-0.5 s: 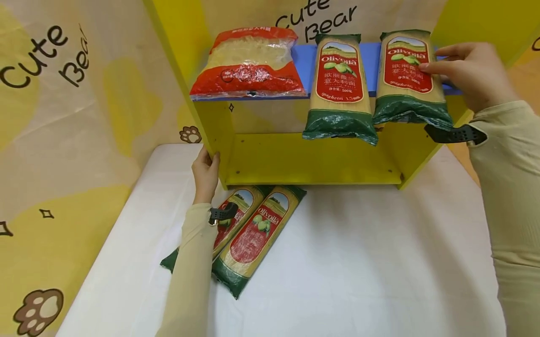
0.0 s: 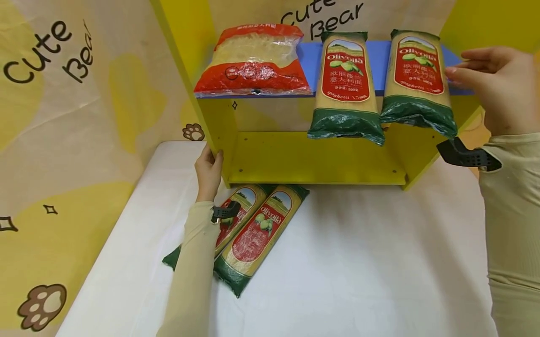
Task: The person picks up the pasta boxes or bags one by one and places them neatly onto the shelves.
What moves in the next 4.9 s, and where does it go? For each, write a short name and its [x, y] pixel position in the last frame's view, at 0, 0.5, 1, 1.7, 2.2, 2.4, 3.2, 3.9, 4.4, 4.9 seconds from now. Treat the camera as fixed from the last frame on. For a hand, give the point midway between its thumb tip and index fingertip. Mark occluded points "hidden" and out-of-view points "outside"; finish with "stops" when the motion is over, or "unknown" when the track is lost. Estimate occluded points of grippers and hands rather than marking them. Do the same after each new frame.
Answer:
green and red spaghetti bag: [260, 235] [260, 235] [260, 235] [260, 235] [260, 235] [259, 232] [258, 231] [257, 232] [261, 236] [269, 247]
right hand: [451, 61] [461, 110] [355, 182] [289, 226] [281, 226] [277, 224] [271, 216] [268, 215] [273, 221] [281, 229]

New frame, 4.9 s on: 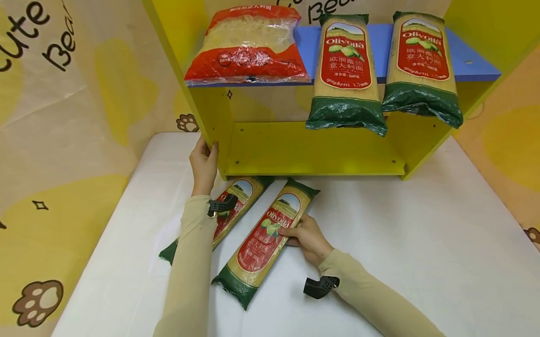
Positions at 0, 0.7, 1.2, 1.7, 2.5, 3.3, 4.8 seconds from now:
green and red spaghetti bag: [267, 240] [279, 237] [285, 230] [291, 207] [299, 177] [298, 159] [301, 160]
right hand: [278, 222] [290, 221] [296, 212] [303, 189] [309, 162] [303, 146] [297, 184]

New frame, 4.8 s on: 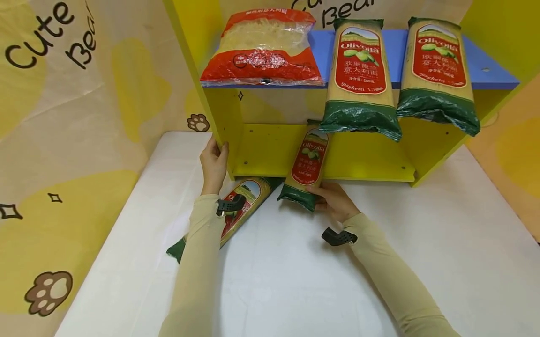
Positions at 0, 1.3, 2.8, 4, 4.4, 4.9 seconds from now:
right hand: [305, 187] [321, 200] [249, 214] [251, 214] [251, 207] [247, 203]

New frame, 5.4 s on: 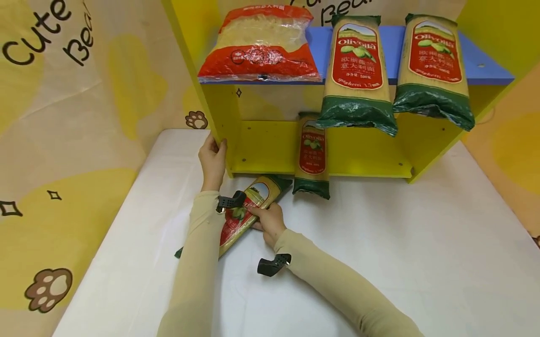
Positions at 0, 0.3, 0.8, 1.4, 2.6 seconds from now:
green and red spaghetti bag: [236, 219] [242, 236] [260, 243] [317, 243] hidden
right hand: [248, 205] [253, 214] [272, 217] [324, 211] unknown

